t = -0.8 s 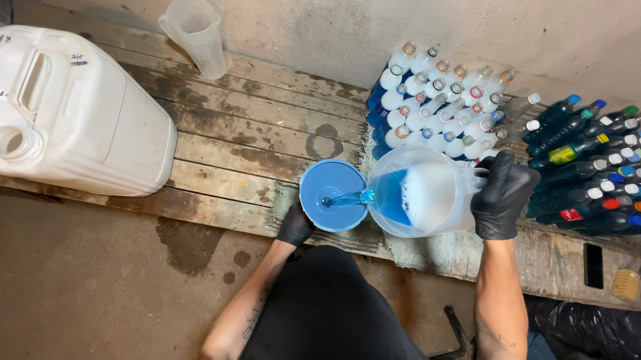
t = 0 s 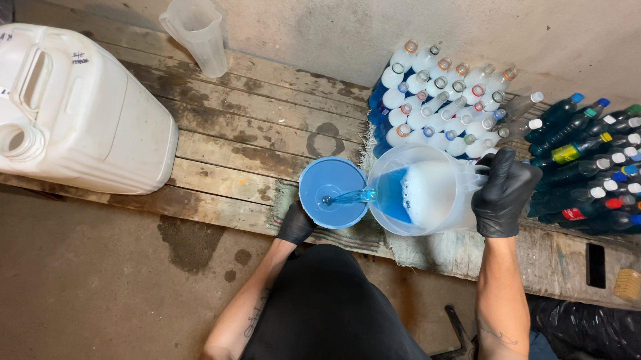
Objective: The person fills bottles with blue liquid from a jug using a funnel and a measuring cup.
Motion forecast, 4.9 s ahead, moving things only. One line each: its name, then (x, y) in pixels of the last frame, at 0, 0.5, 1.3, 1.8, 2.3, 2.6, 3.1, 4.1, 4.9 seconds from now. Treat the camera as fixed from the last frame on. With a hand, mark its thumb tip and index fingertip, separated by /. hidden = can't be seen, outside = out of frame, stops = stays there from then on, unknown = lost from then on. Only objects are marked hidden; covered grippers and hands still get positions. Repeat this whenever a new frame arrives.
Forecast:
blue plastic funnel: (334, 193) (332, 192) (332, 193) (330, 196) (327, 194) (325, 198) (314, 210) (409, 252) (402, 221)
wide translucent measuring cup: (421, 190) (419, 190) (417, 189) (419, 194) (399, 219) (383, 223) stops
left hand: (321, 212)/(322, 207) (321, 212)/(322, 203) (319, 213)/(320, 206) (320, 213)/(317, 202) (323, 206)/(322, 203) (322, 199)/(323, 198) (312, 208)/(311, 204) (434, 172)/(434, 161) (415, 158)/(416, 159)
right hand: (508, 149)/(476, 164) (506, 148)/(474, 162) (503, 148)/(473, 162) (517, 171)/(514, 158) (461, 218)/(445, 219) (445, 218)/(418, 221) (421, 206)/(414, 208) (429, 272)/(415, 280) (430, 239)/(420, 255)

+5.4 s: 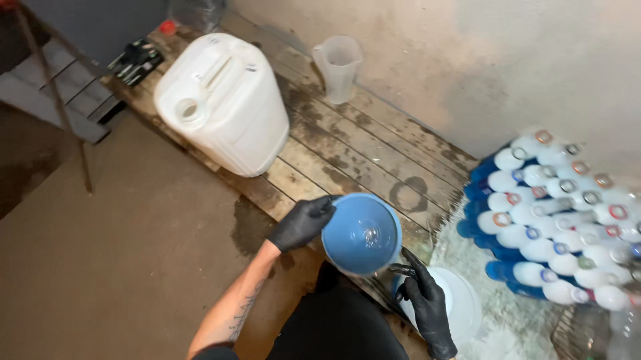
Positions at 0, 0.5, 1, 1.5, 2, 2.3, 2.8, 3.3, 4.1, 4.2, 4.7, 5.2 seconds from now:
blue plastic funnel: (362, 234) (146, 87) (164, 95) (205, 112) stops
wide translucent measuring cup: (444, 305) (444, 305) (444, 305) (444, 305) (444, 305) (444, 305) (444, 305) (444, 305) (446, 306) (442, 306) (434, 307) (396, 264)
left hand: (334, 209)/(342, 199) (118, 111)/(119, 122) (121, 104)/(123, 103) (347, 218)/(347, 203) (422, 269)/(421, 248) (446, 232)/(455, 197) (455, 201)/(455, 174) (424, 175)/(440, 172) (412, 286)/(388, 283) (414, 290)/(390, 286) (406, 290)/(388, 294) (371, 245)/(357, 248)
right hand: (409, 276)/(408, 251) (393, 277)/(384, 265) (427, 289)/(417, 278) (427, 295)/(440, 283) (438, 287)/(464, 281) (446, 239)/(487, 226) (476, 215)/(503, 199) (520, 239)/(510, 209) (501, 324)/(491, 311) (478, 320)/(478, 310) (476, 320)/(472, 315) (435, 285)/(434, 273)

